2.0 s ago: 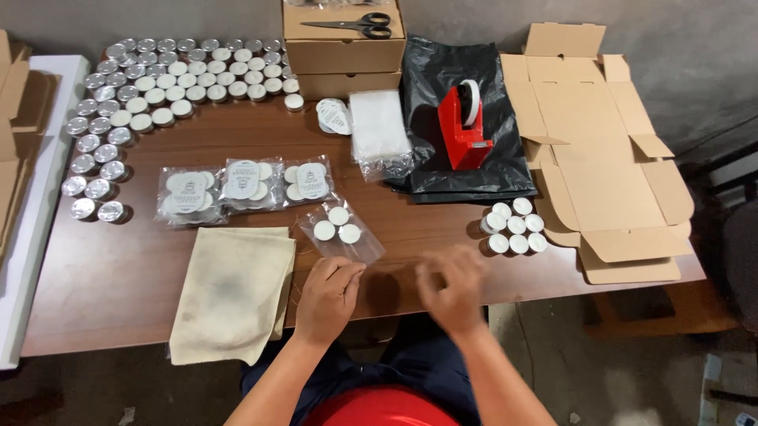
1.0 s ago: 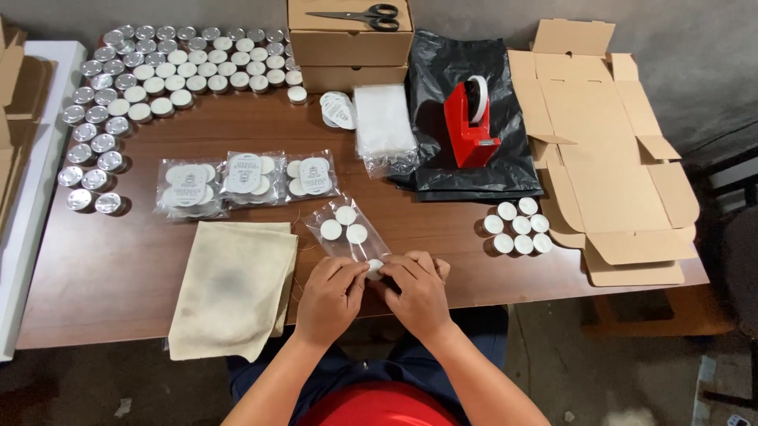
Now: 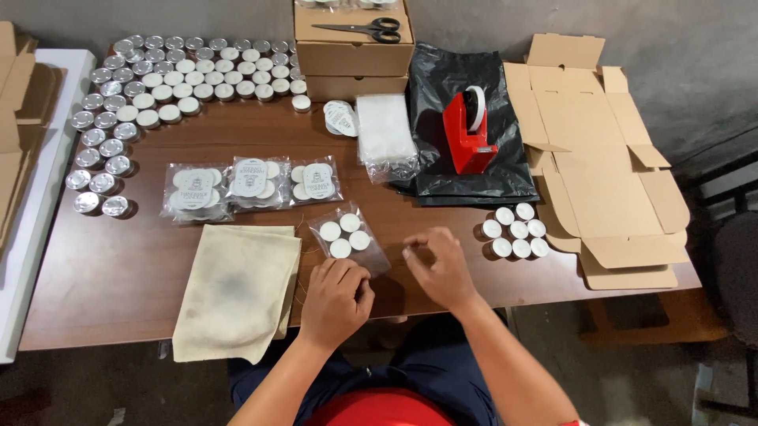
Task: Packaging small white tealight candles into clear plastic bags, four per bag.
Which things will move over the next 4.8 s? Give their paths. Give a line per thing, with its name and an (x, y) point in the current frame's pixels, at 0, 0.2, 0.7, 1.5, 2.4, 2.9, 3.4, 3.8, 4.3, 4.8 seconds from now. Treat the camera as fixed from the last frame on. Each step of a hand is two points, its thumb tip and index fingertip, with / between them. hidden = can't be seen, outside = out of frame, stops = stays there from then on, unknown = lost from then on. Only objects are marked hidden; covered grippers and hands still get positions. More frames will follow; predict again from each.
white printed paper label: (340, 117) (340, 117) (337, 117) (394, 281) (362, 254) (356, 249) (348, 246) (346, 244) stops
left hand: (361, 280)/(366, 281) (360, 286)/(364, 282) (363, 294)/(358, 288) (359, 281)/(362, 280) (357, 271)/(361, 277) (359, 274)/(363, 278) (360, 277)/(364, 277) (361, 275)/(364, 276) (358, 277)/(362, 275) (340, 299)/(354, 271)
right hand: (407, 252)/(407, 244) (375, 198)/(380, 184) (345, 131)/(348, 126) (410, 278)/(399, 285) (374, 286)/(368, 275) (366, 269)/(383, 259) (369, 262)/(366, 242) (362, 263)/(363, 243) (360, 254)/(362, 239) (396, 272)/(380, 249)

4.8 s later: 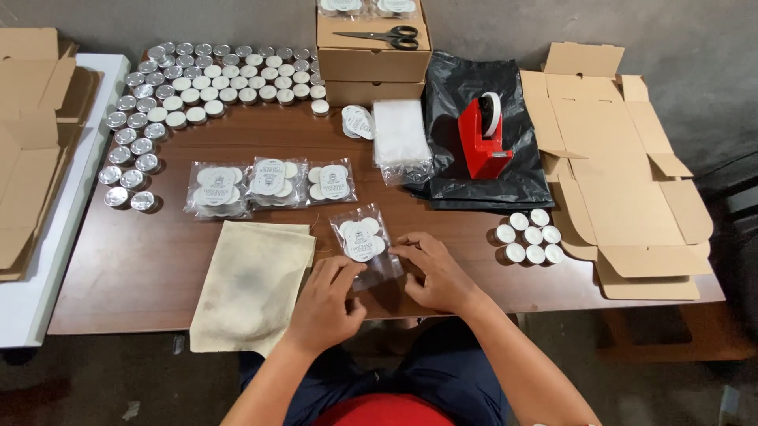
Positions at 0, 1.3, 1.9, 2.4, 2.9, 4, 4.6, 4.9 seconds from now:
clear plastic bag of tealights: (365, 243) (381, 247) (384, 269) stops
left hand: (350, 299)/(364, 271) (357, 223)/(365, 219) (354, 250)/(361, 248) (373, 286)/(384, 258) (396, 295)/(396, 267) (395, 293)/(398, 265) (394, 293)/(395, 264) (387, 291)/(386, 259)
right hand: (406, 274)/(391, 251) (408, 224)/(405, 216) (408, 246)/(403, 241) (410, 252)/(403, 251) (412, 255)/(406, 254) (503, 144)/(499, 148) (493, 180)/(491, 187) (432, 247)/(425, 248)

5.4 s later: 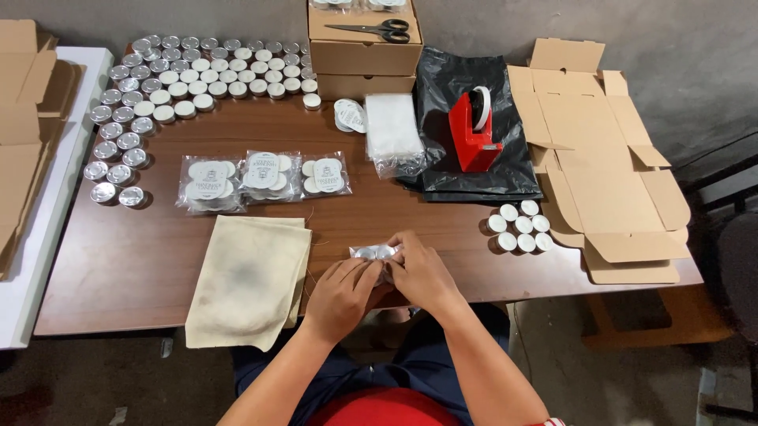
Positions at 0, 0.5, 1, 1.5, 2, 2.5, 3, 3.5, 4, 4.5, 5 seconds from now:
clear plastic bag of tealights: (375, 260) (372, 260) (382, 266) (384, 263) (378, 277) (374, 264) (345, 189) (327, 166) stops
white printed paper label: hidden hidden hidden hidden (376, 275) (373, 268) (344, 186) (327, 166) stops
clear plastic bag: hidden hidden hidden hidden hidden hidden hidden hidden (390, 144) (395, 176) (404, 259)
left hand: (376, 278)/(380, 264) (381, 282)/(372, 275) (396, 291)/(377, 267) (385, 282)/(374, 258) (357, 261)/(377, 253) (357, 264)/(364, 252) (341, 254)/(337, 237) (349, 264)/(351, 244) (354, 268)/(354, 249) (357, 270)/(356, 250) (398, 279)/(402, 279)
right hand: (387, 264)/(389, 248) (381, 259)/(390, 248) (401, 292)/(410, 274) (396, 276)/(394, 252) (386, 285)/(394, 286) (381, 277)/(379, 256) (348, 197)/(362, 176) (397, 171)/(396, 168) (398, 150)/(407, 163) (411, 197)/(406, 195) (421, 243)/(418, 226)

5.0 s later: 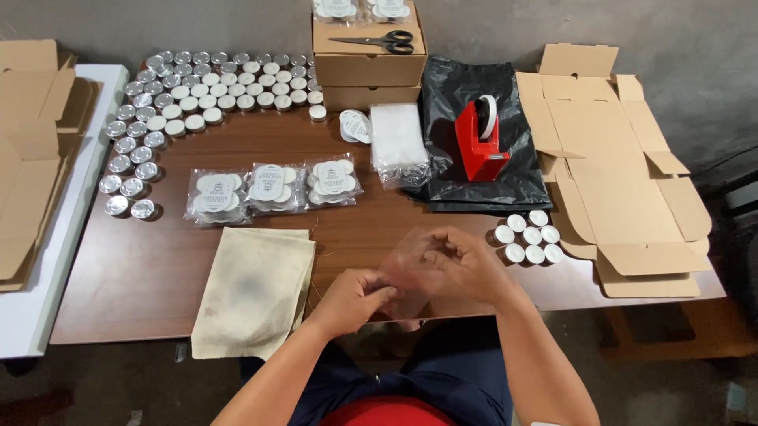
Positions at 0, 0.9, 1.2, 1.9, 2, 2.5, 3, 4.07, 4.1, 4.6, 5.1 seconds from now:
clear plastic bag: (409, 272) (390, 247) (389, 251) (387, 251) (387, 251) (387, 250) (387, 251) (380, 253) stops
white tealight candle: (514, 252) (514, 252) (514, 252) (514, 252) (517, 252) (414, 298) (417, 295) (392, 223) stops
white tealight candle: (505, 234) (505, 234) (505, 234) (505, 234) (505, 234) (505, 234) (505, 234) (505, 234) (505, 234) (481, 251) (399, 288)
left hand: (403, 293)/(407, 292) (393, 262)/(387, 280) (397, 271)/(363, 249) (387, 283)/(388, 281) (388, 284)/(388, 280) (392, 286)/(386, 283) (394, 286)/(388, 289) (390, 289)/(391, 290) (389, 290)/(391, 289) (389, 287)/(388, 282) (390, 288)/(390, 282)
right hand: (426, 256)/(423, 239) (385, 299)/(397, 265) (414, 273)/(407, 268) (475, 264)/(494, 240) (494, 267)/(506, 253) (406, 310)/(416, 300) (406, 314)/(417, 307) (418, 308)/(423, 301) (420, 307)/(425, 303) (475, 265)/(480, 253) (403, 303)/(403, 291)

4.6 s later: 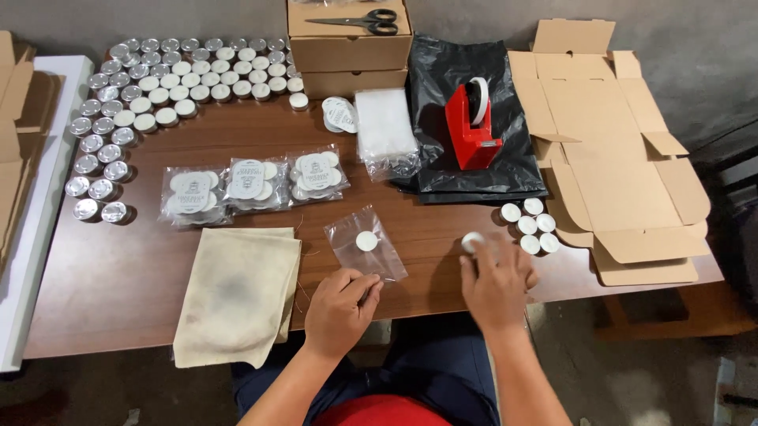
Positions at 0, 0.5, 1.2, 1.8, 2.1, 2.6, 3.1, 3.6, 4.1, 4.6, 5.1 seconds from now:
clear plastic bag: (365, 246) (364, 245) (360, 242) (359, 243) (358, 243) (354, 242) (353, 240) stops
white tealight candle: (473, 243) (388, 286) (333, 234) stops
white tealight candle: (510, 212) (510, 212) (510, 212) (396, 288) (392, 281) (350, 248) stops
white tealight candle: (531, 244) (531, 244) (531, 244) (531, 244) (531, 244) (531, 244) (432, 278) (373, 267) (362, 242) stops
left hand: (378, 285)/(377, 280) (379, 285)/(378, 279) (375, 283)/(375, 279) (376, 283)/(374, 276) (376, 282)/(375, 277) (374, 281)/(372, 276) (372, 279)/(370, 271) (372, 280)/(370, 273) (368, 278)/(370, 273) (367, 277)/(370, 274) (365, 277)/(364, 270)
right hand: (467, 256)/(472, 244) (393, 300)/(393, 288) (480, 238)/(489, 219) (395, 299)/(399, 290) (400, 293)/(398, 287) (467, 259)/(473, 275) (431, 290)/(429, 282) (390, 290)/(388, 281) (387, 292)/(386, 285) (391, 294)/(384, 292) (389, 309)/(373, 286)

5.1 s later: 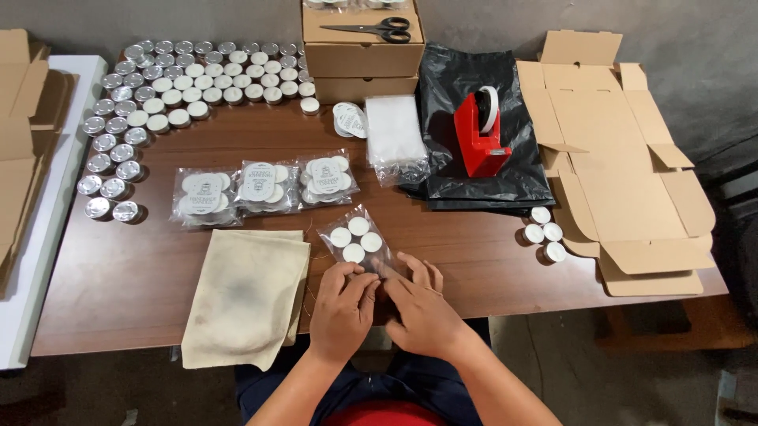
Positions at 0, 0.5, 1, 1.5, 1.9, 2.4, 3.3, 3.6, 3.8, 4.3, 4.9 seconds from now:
clear plastic bag: (358, 243) (360, 243) (360, 245) (361, 245) (361, 244) (358, 243) (356, 240) (357, 239) (362, 239) (370, 251) (391, 276)
white tealight candle: (359, 226) (359, 226) (359, 226) (359, 226) (359, 226) (359, 226) (359, 226) (359, 226) (359, 226) (378, 231) hidden
white tealight candle: (340, 237) (340, 237) (340, 237) (340, 237) (340, 237) (340, 237) (340, 237) (340, 237) (340, 237) (358, 240) hidden
white printed paper label: (348, 120) (348, 120) (346, 118) (374, 142) (407, 309) (372, 258) (358, 243) (359, 238) (359, 238) (367, 245) hidden
left hand: (374, 282)/(373, 275) (373, 285)/(375, 277) (371, 286)/(368, 280) (371, 284)/(371, 276) (370, 282)/(371, 274) (368, 281)/(373, 272) (365, 280)/(370, 277) (366, 281)/(369, 276) (367, 279)/(367, 273) (369, 299)/(373, 285) (375, 276)/(379, 270)
right hand: (396, 315)/(381, 292) (364, 134)/(360, 124) (367, 133)/(359, 144) (368, 139)/(358, 133) (432, 308)/(416, 305) (390, 266)/(392, 282) (374, 257)/(380, 251) (385, 252)/(386, 253) (394, 265)/(394, 258) (417, 293)/(401, 267) (399, 277)/(394, 275)

